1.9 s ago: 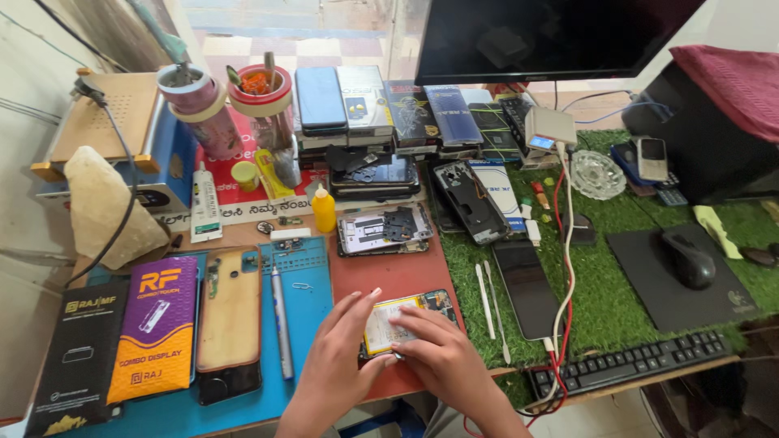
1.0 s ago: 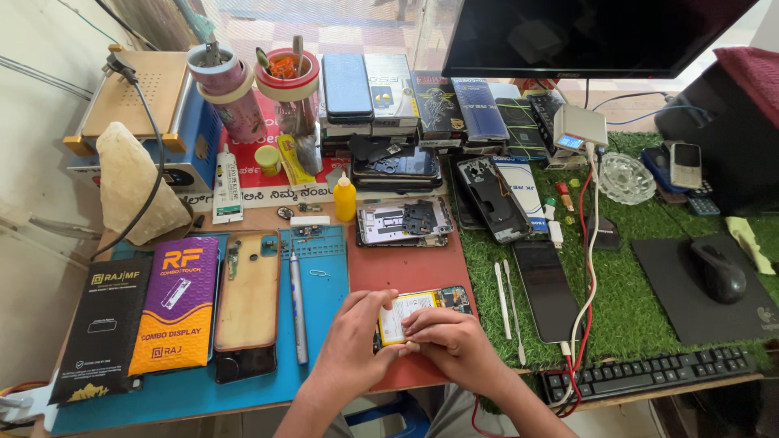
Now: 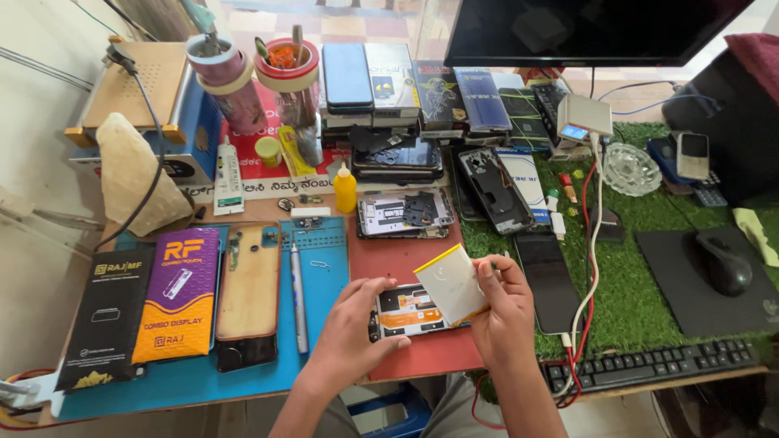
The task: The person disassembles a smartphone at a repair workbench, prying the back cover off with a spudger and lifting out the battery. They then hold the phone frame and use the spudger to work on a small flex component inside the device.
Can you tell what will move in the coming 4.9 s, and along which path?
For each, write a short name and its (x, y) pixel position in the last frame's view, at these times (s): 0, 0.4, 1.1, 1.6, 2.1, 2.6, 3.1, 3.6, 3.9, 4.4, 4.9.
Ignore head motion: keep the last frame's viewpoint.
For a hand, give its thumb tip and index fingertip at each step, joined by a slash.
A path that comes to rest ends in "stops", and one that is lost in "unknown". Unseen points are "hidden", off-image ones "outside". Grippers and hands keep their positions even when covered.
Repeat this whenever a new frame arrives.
white battery with yellow edges: (452, 286) (444, 293) (409, 297) (432, 330) (409, 349) (430, 325) (526, 176) (502, 178) (496, 184) stops
left hand: (404, 343)/(391, 283) (428, 331)/(410, 290) (398, 311)/(396, 305) (386, 322)/(389, 303) (408, 349)/(411, 339) (403, 349)/(429, 323) (413, 341)/(392, 297) (419, 346)/(397, 299) (419, 347)/(395, 297) (418, 349)/(394, 295) (415, 348)/(374, 284)
right hand: (489, 268)/(484, 264) (487, 275)/(473, 272) (495, 297)/(467, 297) (457, 345)/(439, 339) (429, 368)/(429, 350) (416, 363)/(451, 314) (512, 204)/(554, 169) (490, 199)/(521, 165) (486, 201)/(515, 170) (488, 200)/(517, 172) (466, 292)/(477, 276)

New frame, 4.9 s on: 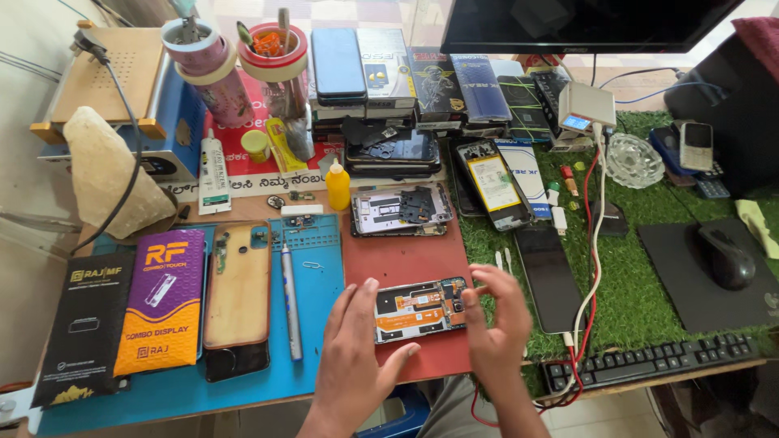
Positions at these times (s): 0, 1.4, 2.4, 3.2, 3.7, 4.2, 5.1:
white pen-shaped spudger: (499, 263) (499, 263) (499, 263) (499, 263) (499, 263) (506, 289) (542, 335)
left hand: (412, 347)/(370, 283) (416, 310)/(435, 298) (365, 308)/(379, 289) (380, 313)/(388, 305) (408, 332)/(413, 278) (408, 346)/(408, 262) (375, 321)/(381, 269)
right hand: (465, 290)/(476, 273) (460, 297)/(459, 280) (439, 305)/(444, 288) (440, 306)/(443, 289) (441, 306)/(446, 287) (491, 297)/(497, 285) (506, 336)/(520, 314)

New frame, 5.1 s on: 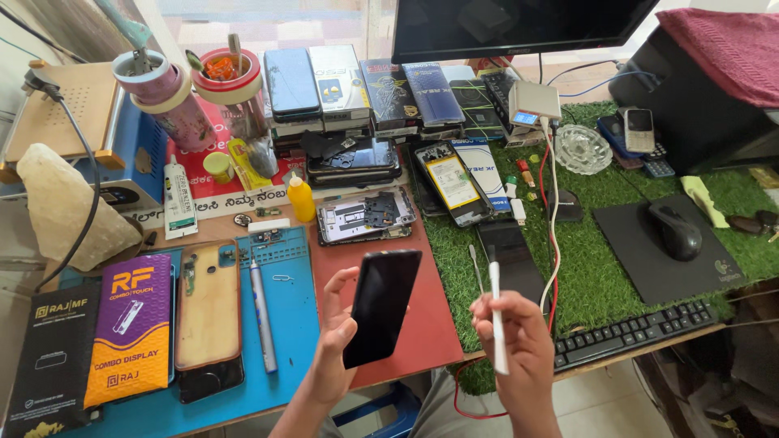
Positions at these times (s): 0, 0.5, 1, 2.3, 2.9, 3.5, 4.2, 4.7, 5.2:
opened black smartphone: (381, 308) (361, 308) (362, 310) (364, 311) stops
white pen-shaped spudger: (498, 318) (469, 389) (475, 410) (473, 411) (480, 421) (466, 418) (476, 429) (465, 418) (465, 396)
left hand: (353, 327)/(357, 276) (360, 311)/(349, 280) (367, 315)/(354, 281) (370, 321)/(355, 285) (374, 323)/(357, 286) (377, 325)/(360, 287) stops
right hand: (482, 328)/(493, 305) (484, 388)/(476, 373) (476, 406)/(471, 381) (467, 415)/(468, 401) (477, 424)/(469, 405) (464, 427)/(449, 401) (462, 426)/(464, 405) (472, 432)/(451, 399) (469, 428)/(451, 399)

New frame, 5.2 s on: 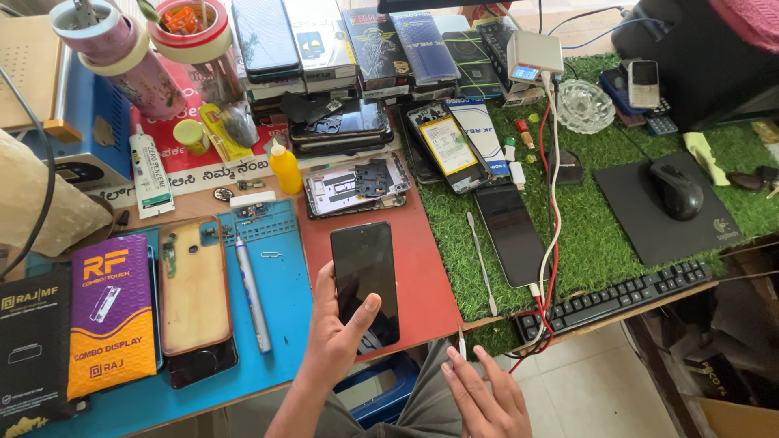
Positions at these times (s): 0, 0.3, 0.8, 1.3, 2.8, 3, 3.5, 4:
opened black smartphone: (365, 286) (364, 286) (367, 288) (367, 287) (379, 289) (376, 284) (386, 284) (388, 285)
white pen-shaped spudger: (464, 363) (449, 377) (508, 399) (499, 356) (519, 272) (486, 243) (489, 244) (493, 248)
left hand: (376, 299)/(357, 259) (375, 298)/(356, 258) (378, 300)/(358, 259) (378, 301)/(358, 258) (386, 300)/(379, 266) (387, 284)/(376, 255) (396, 276)/(377, 247) (396, 276)/(380, 251)
right hand: (467, 392)/(449, 365) (443, 409)/(430, 386) (493, 397)/(494, 375) (507, 358)/(494, 343) (489, 274)/(475, 256) (458, 249)/(443, 235) (455, 249)/(440, 239) (455, 250)/(442, 243)

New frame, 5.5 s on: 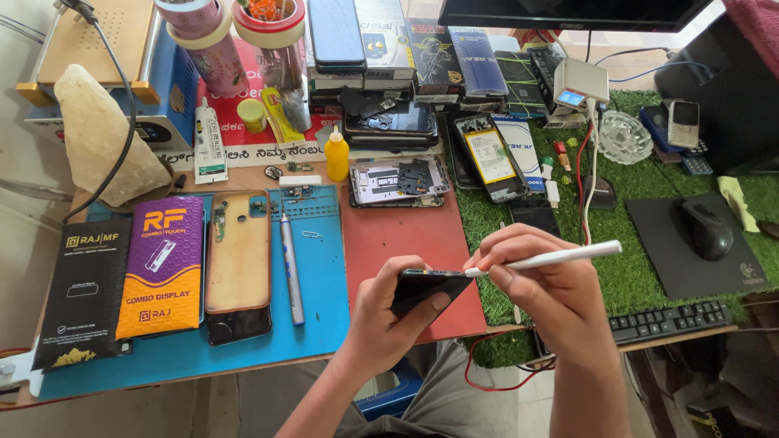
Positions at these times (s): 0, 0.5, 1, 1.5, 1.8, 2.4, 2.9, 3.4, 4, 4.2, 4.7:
opened black smartphone: (428, 290) (430, 292) (429, 290) (428, 291) (428, 290) (430, 292) (431, 294) (434, 301) stops
white pen-shaped spudger: (543, 259) (508, 231) (560, 251) (551, 274) (551, 278) (538, 251) (533, 250) (543, 281) (543, 321) (540, 322) (534, 323)
left hand: (444, 298)/(427, 269) (453, 305)/(427, 270) (455, 308)/(427, 269) (455, 308)/(427, 269) (456, 309)/(428, 269) (456, 307)/(429, 270) (454, 305)/(431, 272) (462, 305)/(410, 290) (455, 311)/(411, 292) stops
right hand: (501, 275)/(488, 267) (483, 260)/(472, 261) (523, 266)/(506, 255) (509, 281)/(495, 274) (505, 284)/(492, 275) (492, 272)/(483, 265) (486, 274)/(476, 271) (493, 291)/(479, 282) (487, 313)/(480, 294) (484, 313)/(477, 294) (477, 313)/(474, 291)

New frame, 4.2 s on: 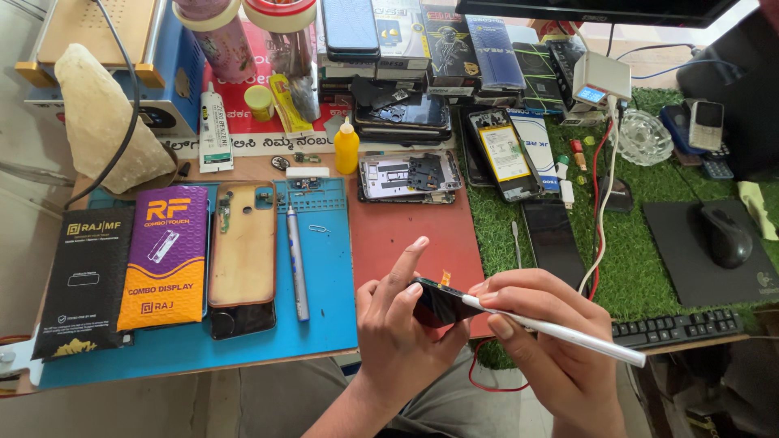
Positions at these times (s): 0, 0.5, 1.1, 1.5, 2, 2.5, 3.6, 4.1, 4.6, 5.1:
white pen-shaped spudger: (553, 330) (547, 331) (549, 307) (548, 279) (536, 259) (528, 257) (555, 351) (541, 369) (544, 296) (530, 263)
left hand: (463, 313)/(419, 291) (462, 312)/(420, 287) (461, 311)/(422, 285) (478, 318)/(418, 291) (491, 325)/(417, 291) (493, 329)/(418, 299) (480, 318)/(416, 290) (480, 319)/(418, 294) (480, 319)/(416, 299) (486, 333)/(422, 315)
right hand: (494, 318)/(488, 298) (487, 317)/(485, 294) (486, 303)/(481, 287) (498, 294)/(485, 285) (495, 284)/(482, 279) (491, 285)/(478, 284) (496, 332)/(491, 313) (479, 338)/(481, 321) (490, 310)/(481, 303) (489, 291)/(479, 289)

